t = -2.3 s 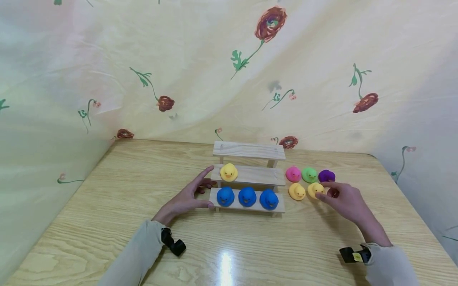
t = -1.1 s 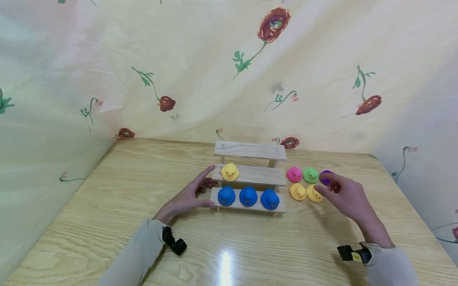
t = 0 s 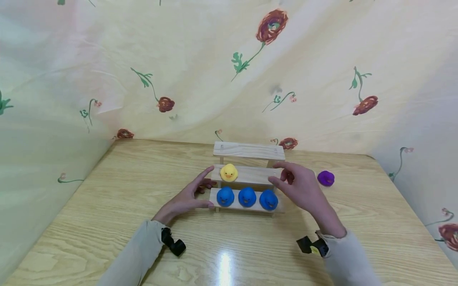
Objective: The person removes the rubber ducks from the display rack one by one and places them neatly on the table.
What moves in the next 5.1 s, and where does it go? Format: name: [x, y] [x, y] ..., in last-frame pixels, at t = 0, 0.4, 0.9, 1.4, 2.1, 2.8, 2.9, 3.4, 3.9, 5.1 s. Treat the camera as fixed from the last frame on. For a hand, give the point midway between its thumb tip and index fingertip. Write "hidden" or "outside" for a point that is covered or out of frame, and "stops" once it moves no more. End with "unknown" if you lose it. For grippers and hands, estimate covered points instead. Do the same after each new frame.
yellow rubber duck: [229, 172] [229, 172] [229, 172] [229, 172] [235, 172] [259, 173] [263, 174] [287, 175] [309, 176] [332, 192]
right hand: [278, 173] [262, 173] [242, 172] [234, 173] [242, 173] [267, 175] [271, 175] [296, 176] [318, 178] [341, 193]

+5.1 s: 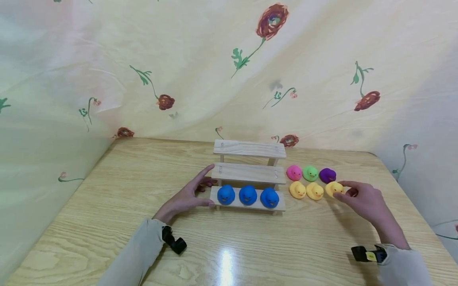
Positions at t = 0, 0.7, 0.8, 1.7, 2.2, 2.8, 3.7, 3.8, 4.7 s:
blue rubber duck: [270, 198] [270, 198] [270, 198] [270, 198] [270, 198] [270, 198] [269, 201] [269, 201] [292, 195]
right hand: [343, 190] [344, 194] [344, 194] [337, 176] [316, 178] [289, 188] [277, 202] [277, 201] [299, 195]

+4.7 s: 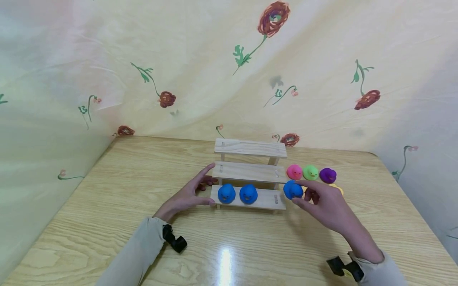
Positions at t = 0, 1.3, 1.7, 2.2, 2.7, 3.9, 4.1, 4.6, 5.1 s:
blue rubber duck: [293, 190] [301, 207] stops
right hand: [301, 192] [310, 207] [311, 208] [312, 199] [299, 189] [254, 193] stops

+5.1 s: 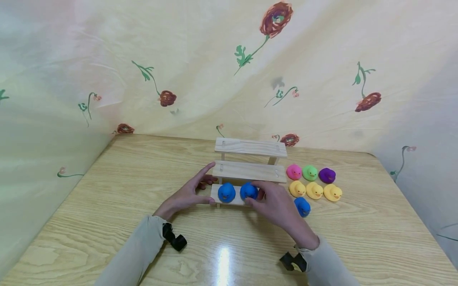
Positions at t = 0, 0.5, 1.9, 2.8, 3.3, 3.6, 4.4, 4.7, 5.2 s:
blue rubber duck: [249, 191] [254, 187] [301, 194] [324, 205] [322, 209] stops
right hand: [254, 196] [260, 191] [309, 196] [334, 207] [332, 210] [332, 210] [319, 189] [300, 184] [264, 189]

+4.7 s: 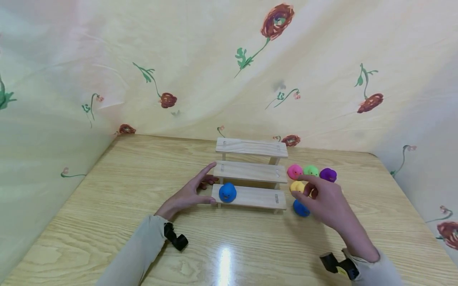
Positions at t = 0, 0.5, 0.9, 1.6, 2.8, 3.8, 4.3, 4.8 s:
blue rubber duck: [228, 193] [228, 193] [228, 193] [227, 193] [234, 195] [275, 194] [304, 193] [336, 198]
right hand: [300, 187] [265, 191] [245, 194] [232, 196] [239, 199] [282, 199] [313, 198] [345, 201]

